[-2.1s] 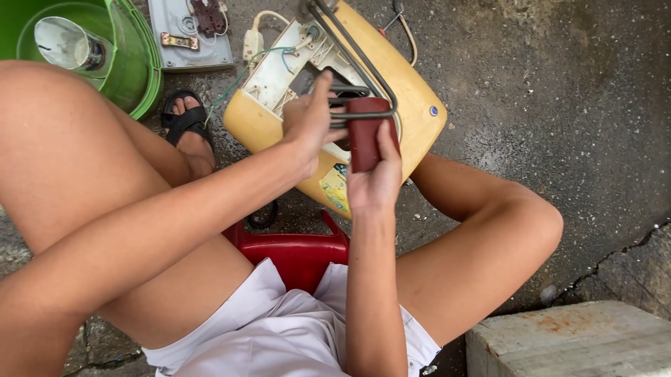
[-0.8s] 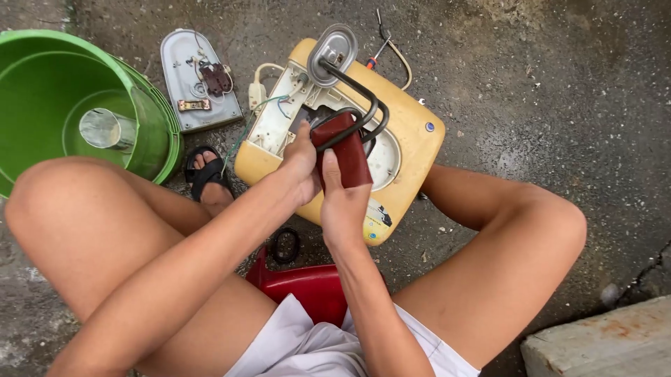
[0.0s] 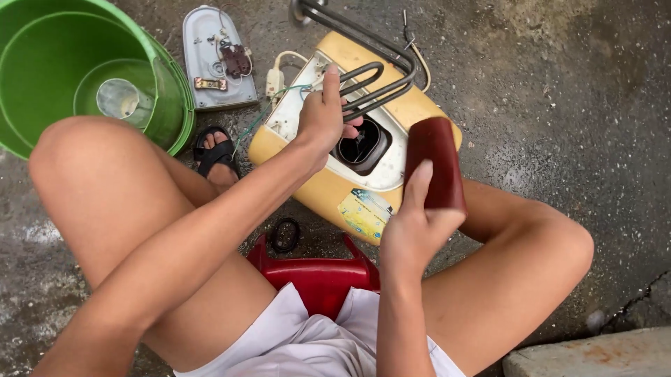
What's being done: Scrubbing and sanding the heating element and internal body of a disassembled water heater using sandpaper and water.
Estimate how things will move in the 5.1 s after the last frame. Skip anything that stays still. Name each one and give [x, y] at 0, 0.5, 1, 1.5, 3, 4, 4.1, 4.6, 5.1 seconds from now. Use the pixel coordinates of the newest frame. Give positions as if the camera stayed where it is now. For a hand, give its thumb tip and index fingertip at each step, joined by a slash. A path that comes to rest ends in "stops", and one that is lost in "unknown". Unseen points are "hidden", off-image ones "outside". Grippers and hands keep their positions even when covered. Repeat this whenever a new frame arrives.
looped metal heating element: [369, 65] [360, 85] [365, 90] [377, 82] [382, 85] [381, 81] [382, 77] [388, 82] [390, 88]
folded red sandpaper: [436, 162] [359, 137] [383, 135] [355, 143] [443, 103] [436, 99] [414, 107] [387, 143] [376, 145]
left hand: [328, 66]/[347, 105] [332, 90]/[339, 124] [335, 88]/[347, 123] [338, 87]/[351, 121] [357, 88]/[370, 128] [360, 82]/[380, 121] [356, 84]/[376, 124] [353, 97]/[372, 138] [347, 101]/[352, 143]
right hand: [430, 163]/[426, 155] [366, 161]/[360, 110] [377, 143]/[383, 108] [355, 159]/[346, 125] [425, 115]/[444, 80] [435, 113]/[433, 71] [415, 129]/[396, 84] [395, 151]/[364, 127] [395, 156]/[353, 125]

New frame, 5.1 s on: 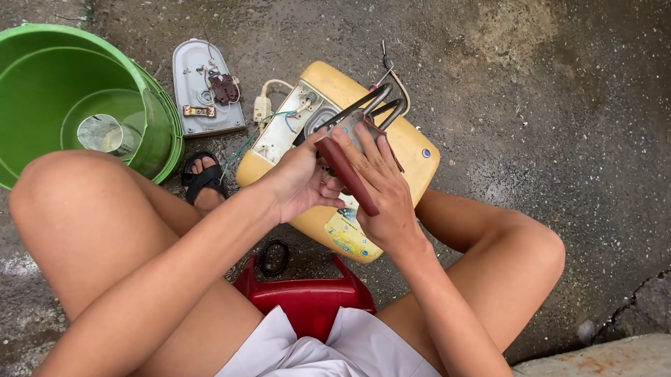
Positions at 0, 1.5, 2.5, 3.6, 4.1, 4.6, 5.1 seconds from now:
looped metal heating element: [365, 111] [351, 123] [340, 139] [351, 146] [344, 144] [360, 127] [351, 137]
folded red sandpaper: [353, 163] [404, 123] [382, 118] [402, 114] [385, 127] [367, 164] [394, 147]
left hand: [326, 123]/[332, 162] [346, 149]/[329, 151] [325, 160]/[318, 157] [328, 171]/[320, 168] [331, 165]/[324, 163] [337, 151]/[331, 157] [337, 150]/[331, 152]
right hand: [372, 173]/[330, 145] [397, 141]/[399, 89] [384, 131]/[370, 99] [392, 133]/[368, 112] [394, 144]/[372, 118] [389, 180]/[385, 205] [393, 160]/[380, 135]

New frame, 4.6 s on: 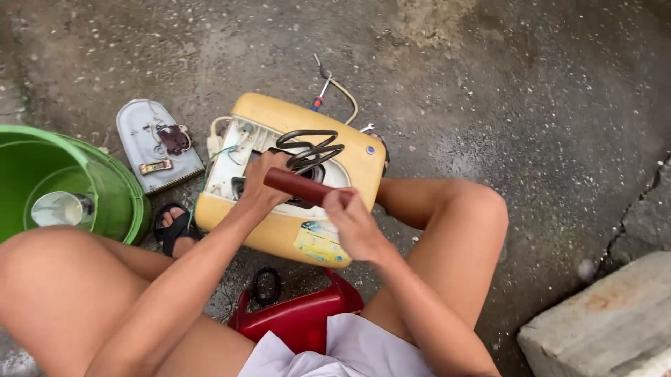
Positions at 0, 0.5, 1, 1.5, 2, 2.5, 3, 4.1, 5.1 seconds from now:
looped metal heating element: [306, 151] [300, 162] [304, 160] [307, 154] [275, 154] [286, 147] [287, 146] [296, 161] [302, 164]
folded red sandpaper: [304, 187] [320, 167] [327, 165] [344, 155] [300, 157] [318, 141] [321, 139] [339, 152] [331, 150]
right hand: [327, 197]/[331, 220] [319, 180]/[308, 159] [326, 168]/[326, 203] [342, 163]/[334, 179] [284, 165]/[297, 132] [301, 146]/[305, 128] [307, 150]/[320, 124] [332, 154]/[323, 153] [324, 160]/[333, 132]

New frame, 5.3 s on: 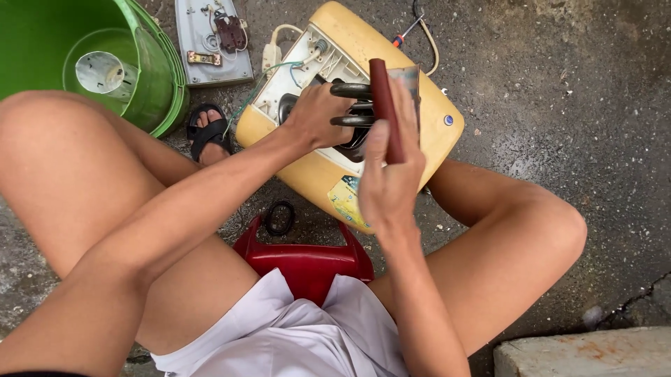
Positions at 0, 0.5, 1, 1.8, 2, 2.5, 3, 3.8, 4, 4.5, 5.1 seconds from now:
looped metal heating element: [352, 107] [372, 125] [384, 134] [362, 122] [378, 124] [364, 108] [356, 96] [367, 91] [349, 81] [359, 84] [338, 60]
folded red sandpaper: [391, 107] [416, 120] [429, 125] [429, 122] [439, 115] [421, 111] [411, 100] [438, 95] [407, 95] [432, 86] [381, 97]
left hand: [345, 124]/[338, 122] [348, 128]/[339, 128] [349, 140]/[347, 132] [353, 133]/[340, 126] [350, 131]/[340, 129] [348, 115]/[339, 122] [350, 107]/[339, 118] [348, 113]/[342, 115] [345, 110]/[342, 114] [341, 111]/[336, 112] [347, 95]/[340, 104]
right hand: [380, 123]/[396, 81] [423, 125]/[402, 107] [444, 130]/[419, 179] [428, 124]/[411, 80] [444, 117]/[421, 88] [434, 111]/[410, 97] [396, 115]/[409, 63] [424, 105]/[431, 74] [395, 120]/[407, 67] [421, 99]/[442, 61] [354, 126]/[377, 72]

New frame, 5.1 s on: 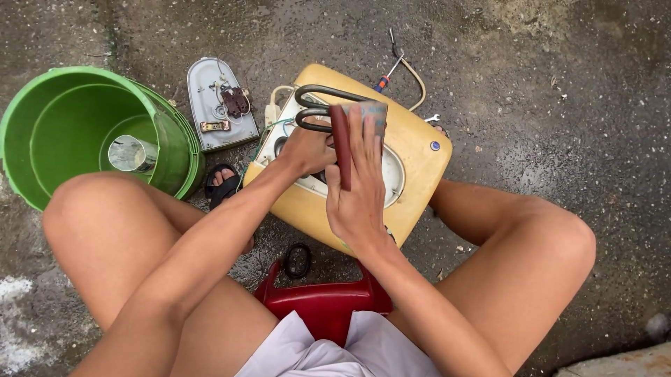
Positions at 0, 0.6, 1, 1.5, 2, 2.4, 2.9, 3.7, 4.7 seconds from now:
looped metal heating element: [320, 109] [316, 107] [334, 112] [334, 117] [360, 135] [369, 142] [368, 141] [356, 133] [328, 135]
folded red sandpaper: [351, 136] [352, 106] [348, 162] [409, 146] [475, 141] [464, 137] [452, 137] [443, 139] [368, 131]
left hand: [334, 136]/[327, 145] [336, 139]/[327, 148] [333, 137]/[323, 147] [330, 140]/[318, 150] [354, 190]/[343, 196] [359, 200]/[348, 206] [358, 200]/[348, 207] [358, 193]/[345, 195] [344, 182]/[343, 193]
right hand: [332, 164]/[345, 116] [329, 137]/[351, 79] [337, 190]/[351, 142] [413, 158]/[418, 122] [477, 157]/[462, 143] [468, 154]/[445, 143] [455, 137]/[425, 130] [452, 153]/[428, 141] [353, 151]/[364, 110]

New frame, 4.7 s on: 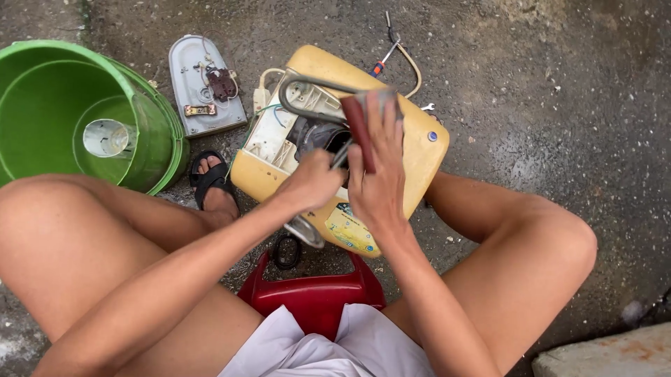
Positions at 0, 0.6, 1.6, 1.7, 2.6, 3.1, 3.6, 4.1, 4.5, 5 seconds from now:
looped metal heating element: [323, 126] [327, 135] [318, 128] [308, 125] [311, 124] [313, 133] [315, 127] [321, 137] [339, 141] [321, 126]
folded red sandpaper: [367, 124] [390, 109] [367, 142] [360, 138] [365, 133] [362, 126] [360, 133] [383, 103] [428, 119] [372, 155]
left hand: [339, 176]/[337, 188] [337, 191]/[329, 204] [334, 181]/[327, 187] [332, 179]/[330, 188] [327, 178]/[321, 192] [332, 182]/[326, 197] [337, 177]/[333, 196] [327, 191]/[326, 211] [339, 195]/[332, 214] [336, 179]/[333, 199]
right hand: [350, 144]/[363, 101] [375, 129]/[389, 81] [352, 171]/[365, 127] [347, 163]/[360, 120] [345, 159]/[364, 115] [343, 149]/[356, 108] [348, 159]/[360, 117] [381, 127]/[397, 90] [448, 146]/[430, 133] [375, 186]/[367, 137]

